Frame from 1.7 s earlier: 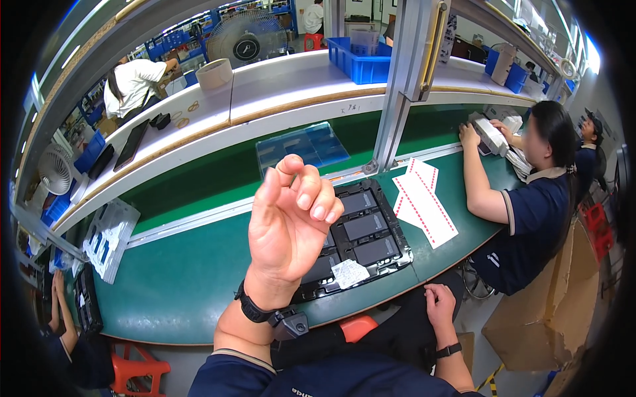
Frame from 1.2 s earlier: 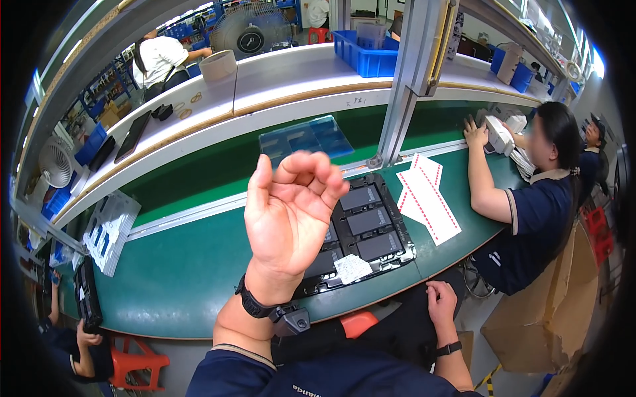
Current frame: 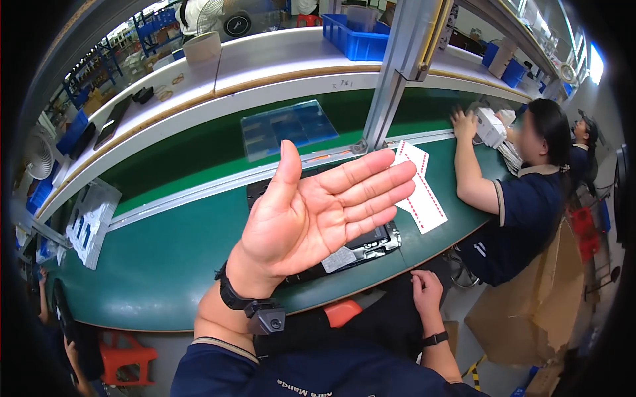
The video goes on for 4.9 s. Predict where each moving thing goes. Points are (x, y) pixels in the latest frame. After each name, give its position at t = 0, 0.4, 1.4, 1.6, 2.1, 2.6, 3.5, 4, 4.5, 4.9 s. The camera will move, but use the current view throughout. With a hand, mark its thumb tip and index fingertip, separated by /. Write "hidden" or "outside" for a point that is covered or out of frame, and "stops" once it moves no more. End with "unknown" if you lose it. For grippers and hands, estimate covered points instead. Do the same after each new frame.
right hand: (418, 277)/(416, 274) (419, 277)/(417, 274) (495, 264)/(488, 265) (490, 261)/(487, 262) (478, 255)/(466, 236) (469, 256)/(464, 238) (475, 259)/(472, 249) (477, 262)/(470, 250) (472, 264)/(467, 254) (468, 264)/(464, 255)

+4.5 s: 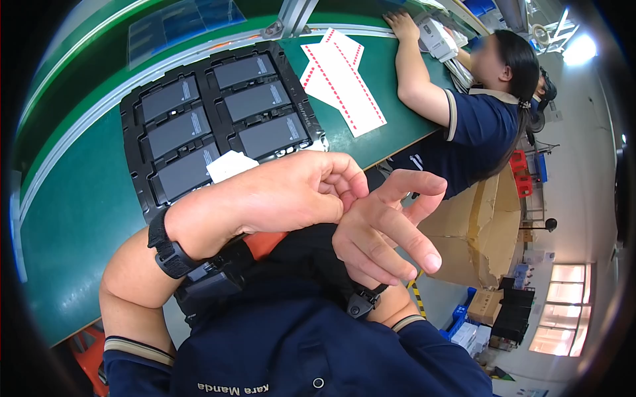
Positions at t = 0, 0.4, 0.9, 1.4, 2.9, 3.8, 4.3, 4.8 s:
left hand: (340, 217)/(360, 202) (331, 215)/(357, 203) (344, 217)/(360, 199) (347, 219)/(370, 201) (305, 204)/(330, 190) (307, 210)/(322, 191) (325, 207)/(343, 190) (312, 187)/(314, 174)
right hand: (440, 185)/(447, 173) (435, 185)/(442, 172) (437, 181)/(444, 170) (450, 200)/(455, 195) (286, 254)/(283, 239) (285, 234)/(275, 221) (298, 242)/(278, 208) (282, 224)/(261, 196)

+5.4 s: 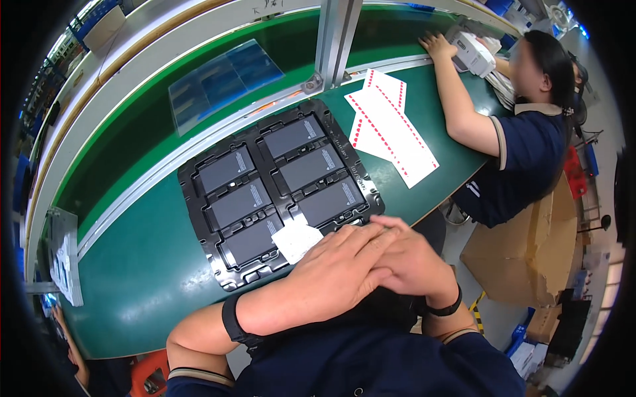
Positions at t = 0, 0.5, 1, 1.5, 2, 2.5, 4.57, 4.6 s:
left hand: (377, 273)/(391, 234) (256, 247)/(234, 205) (241, 245)/(228, 206) stops
right hand: (366, 276)/(362, 264) (359, 209)/(354, 172) (355, 209)/(345, 183) (355, 203)/(345, 179) (354, 203)/(346, 179) stops

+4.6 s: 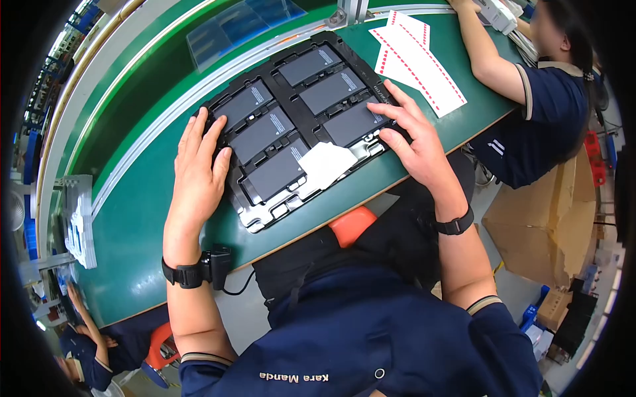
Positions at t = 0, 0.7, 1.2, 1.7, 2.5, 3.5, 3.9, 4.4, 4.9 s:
black plastic tray of batteries: (296, 119) (296, 130) (286, 129) (302, 122) (296, 117) (286, 127) (289, 121) stops
left hand: (225, 149)/(223, 119) (235, 179)/(220, 149) (223, 168)/(204, 128) (244, 147)/(222, 110) (244, 144)/(225, 109) (187, 147)/(186, 128) (188, 152)/(184, 131) (180, 155)/(175, 136) (186, 149)/(181, 131)
right hand: (382, 134)/(374, 107) (386, 129)/(389, 103) (384, 132)/(384, 106) (410, 120)/(405, 107) (411, 116)/(406, 106) (394, 126)/(392, 111) (400, 139)/(398, 109) (513, 339)/(504, 394) (567, 286)/(592, 277)

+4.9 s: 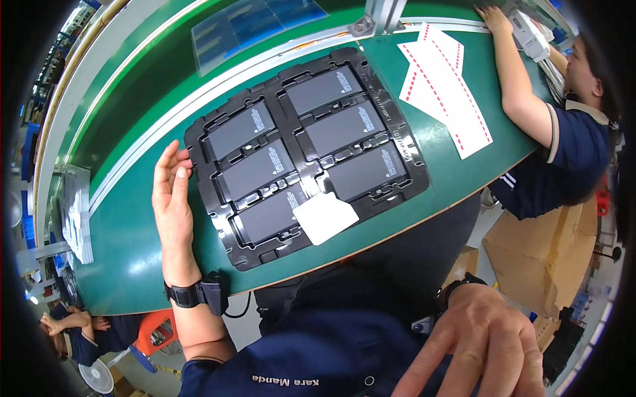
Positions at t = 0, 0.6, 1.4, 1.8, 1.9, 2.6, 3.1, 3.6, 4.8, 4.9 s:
black plastic tray of batteries: (297, 152) (297, 152) (240, 168) (251, 169) (247, 171) (244, 171) (243, 172) (241, 173) (260, 172) (265, 168)
left hand: (182, 169)/(177, 145) (188, 162)/(174, 133) (205, 216)/(188, 213) (229, 231)/(221, 246) (221, 236)/(216, 248) (203, 238)/(198, 254) (200, 237)/(199, 253) (203, 236)/(199, 252) (252, 254)/(242, 259) (245, 242)/(242, 235)

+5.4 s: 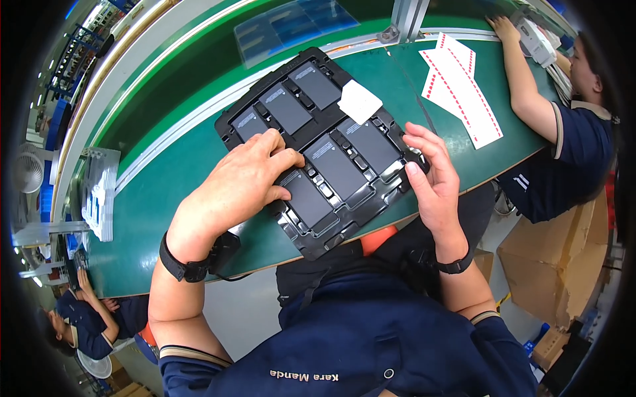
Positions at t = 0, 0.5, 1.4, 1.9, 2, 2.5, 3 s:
black plastic tray of batteries: (314, 143) (311, 144) (323, 151) (331, 126) stops
left hand: (282, 197)/(299, 162) (280, 206)/(292, 165) (324, 230)/(319, 174) (361, 186)/(334, 146) (361, 186)/(334, 145) (364, 191)/(334, 142) (362, 194)/(334, 142)
right hand: (409, 166)/(406, 139) (406, 166)/(404, 139) (461, 137)/(467, 116) (491, 138)/(505, 130) stops

